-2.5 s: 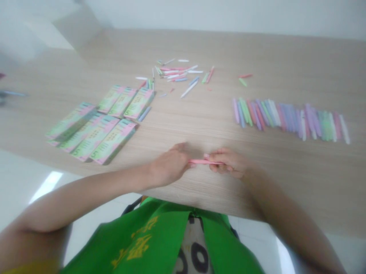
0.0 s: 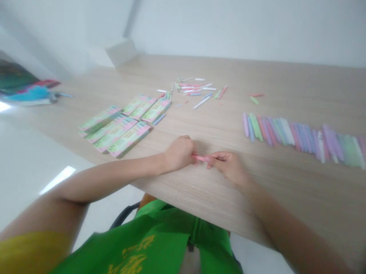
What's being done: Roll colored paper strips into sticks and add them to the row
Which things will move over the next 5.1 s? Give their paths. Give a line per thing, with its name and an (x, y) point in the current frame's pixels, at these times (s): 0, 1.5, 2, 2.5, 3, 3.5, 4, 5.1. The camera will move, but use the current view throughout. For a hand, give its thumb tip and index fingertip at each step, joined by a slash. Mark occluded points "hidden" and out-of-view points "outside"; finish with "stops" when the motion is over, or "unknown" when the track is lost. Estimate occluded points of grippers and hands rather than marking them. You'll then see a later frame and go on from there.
pink pen: (202, 158) (242, 125) stops
white pen: (202, 102) (202, 102) (202, 102) (204, 105) (234, 123) (232, 127) (232, 122) (232, 122)
pink pen barrel: (258, 95) (258, 95) (258, 95) (258, 95) (258, 95) (258, 95) hidden (217, 103)
left hand: (198, 163)/(192, 160) (213, 107)/(209, 110) (200, 109)/(194, 106) (203, 104)/(202, 102) (235, 108)/(229, 109) (243, 116)/(239, 114) unknown

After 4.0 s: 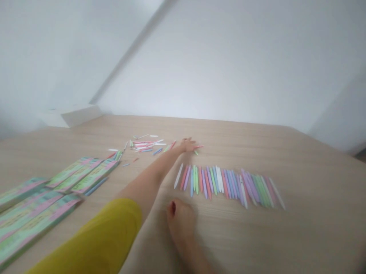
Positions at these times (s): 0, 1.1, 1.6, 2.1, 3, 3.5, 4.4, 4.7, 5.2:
pink pen barrel: hidden hidden hidden hidden hidden hidden (125, 234) (150, 203) (155, 195)
right hand: (174, 204)/(171, 208) (175, 201)/(173, 206) (177, 200)/(176, 205) (176, 200)/(176, 206) (175, 202)/(175, 210) (174, 204)/(174, 210) (124, 248)/(125, 232) (147, 204)/(151, 206) (153, 196)/(154, 201)

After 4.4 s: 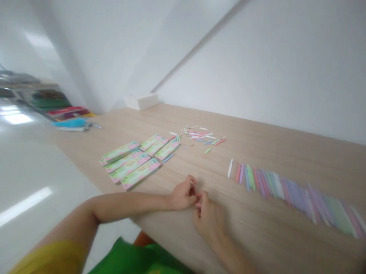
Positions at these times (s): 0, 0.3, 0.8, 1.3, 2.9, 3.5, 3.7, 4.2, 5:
pink pen barrel: (198, 198) (210, 184) (212, 180) (211, 172) (226, 173) (215, 174) (214, 176) (213, 177) (209, 178)
left hand: (195, 199)/(199, 188) (186, 162)/(189, 155) (185, 156)/(187, 156) (208, 164)/(212, 165) (204, 160)/(203, 160) (205, 179)/(204, 181) (204, 180)/(204, 181) (204, 181)/(203, 175) (197, 168)/(196, 170)
right hand: (199, 207)/(197, 197) (209, 183)/(210, 187) (212, 179)/(211, 183) (211, 174)/(207, 176) (221, 168)/(218, 175) (213, 174)/(214, 180) (211, 174)/(213, 180) (209, 175)/(212, 181) (203, 176)/(205, 181)

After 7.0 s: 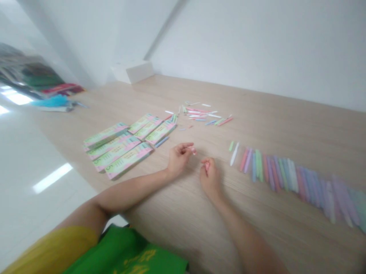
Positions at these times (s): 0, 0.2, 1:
small white pen part: (192, 151) (198, 158) (199, 161)
left hand: (196, 148)/(195, 145) (198, 155)/(198, 152) (200, 160)/(200, 157)

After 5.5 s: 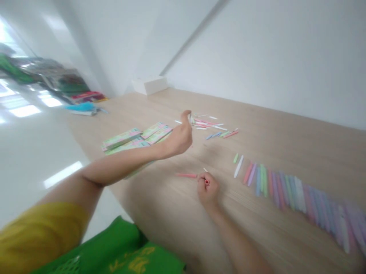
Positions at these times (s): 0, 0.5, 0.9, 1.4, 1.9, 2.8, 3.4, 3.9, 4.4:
pink pen barrel: (186, 175) hidden hidden hidden hidden (195, 176) (191, 162) (205, 177) (208, 153)
pink pen barrel: (206, 183) (201, 183) (201, 183) (202, 184) (203, 184) (228, 180) (224, 181) (221, 183) (217, 187)
white pen refill: (189, 119) (190, 162) (195, 178) (190, 174) (199, 178) (232, 175) (225, 178) (226, 181) hidden
left hand: (188, 134)/(185, 116) (190, 163)/(189, 151) (197, 180)/(192, 163) (190, 173)/(185, 160) (199, 186)/(197, 171) (189, 177)/(190, 175) (190, 164)/(194, 160) (203, 182)/(206, 178) (206, 154)/(209, 152)
right hand: (203, 180)/(198, 184) (199, 179)/(195, 183) (196, 179)/(195, 184) (194, 182)/(193, 185) (200, 179)/(197, 182) (222, 176)/(217, 178) (218, 177)/(213, 179) (217, 178)/(212, 180) (213, 181)/(209, 186)

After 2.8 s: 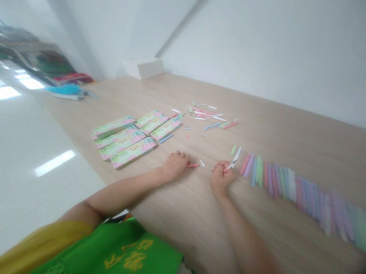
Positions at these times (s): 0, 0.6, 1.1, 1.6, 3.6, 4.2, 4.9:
pink pen barrel: (193, 166) (190, 152) (204, 167) (207, 143) (196, 131) stops
pink pen barrel: (226, 170) (222, 171) (220, 173) (215, 177) (212, 173) (212, 174) (206, 172)
white pen refill: (231, 165) (224, 169) (224, 171) hidden hidden (213, 173) (200, 167)
left hand: (187, 167)/(188, 165) (188, 154)/(192, 150) (201, 172)/(204, 168) (205, 144)/(207, 142) unknown
right hand: (221, 167)/(215, 168) (217, 168)/(212, 169) (216, 168)/(210, 171) (211, 171)/(207, 176) (209, 170)/(205, 174) (211, 171)/(206, 172) (207, 170)/(205, 174)

